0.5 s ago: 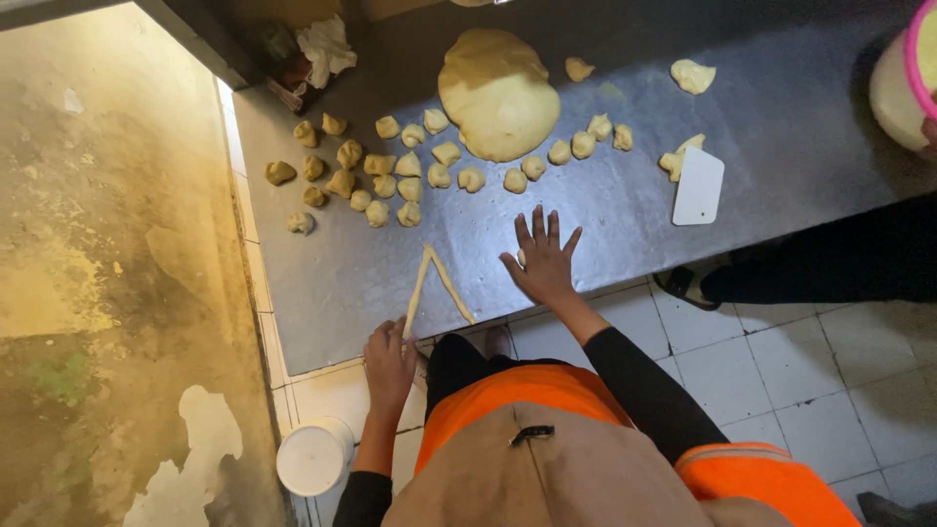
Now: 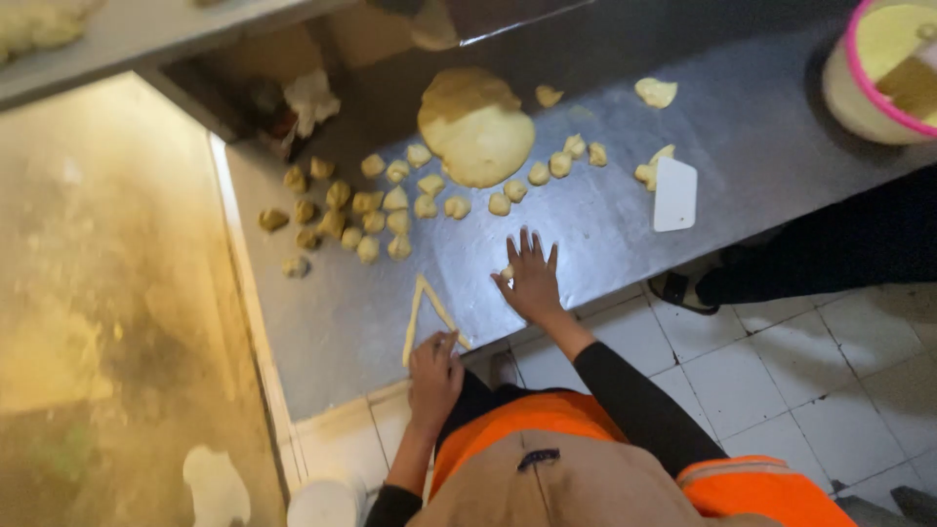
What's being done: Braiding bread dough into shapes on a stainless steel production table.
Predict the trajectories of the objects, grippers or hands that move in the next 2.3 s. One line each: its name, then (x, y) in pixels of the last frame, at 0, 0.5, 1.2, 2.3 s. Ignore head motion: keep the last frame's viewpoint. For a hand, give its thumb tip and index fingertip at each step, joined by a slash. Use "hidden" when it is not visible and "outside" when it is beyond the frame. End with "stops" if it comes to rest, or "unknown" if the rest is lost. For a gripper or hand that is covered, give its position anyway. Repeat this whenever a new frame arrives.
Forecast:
small dough piece: (508, 274) (536, 298) (533, 301) hidden
left hand: (456, 356)/(459, 332) (681, 346)/(708, 303) (572, 232)/(575, 175) (564, 314)/(550, 274)
right hand: (488, 280)/(506, 243) (545, 319)/(550, 285) (533, 318)/(542, 281) (532, 340)/(540, 302)

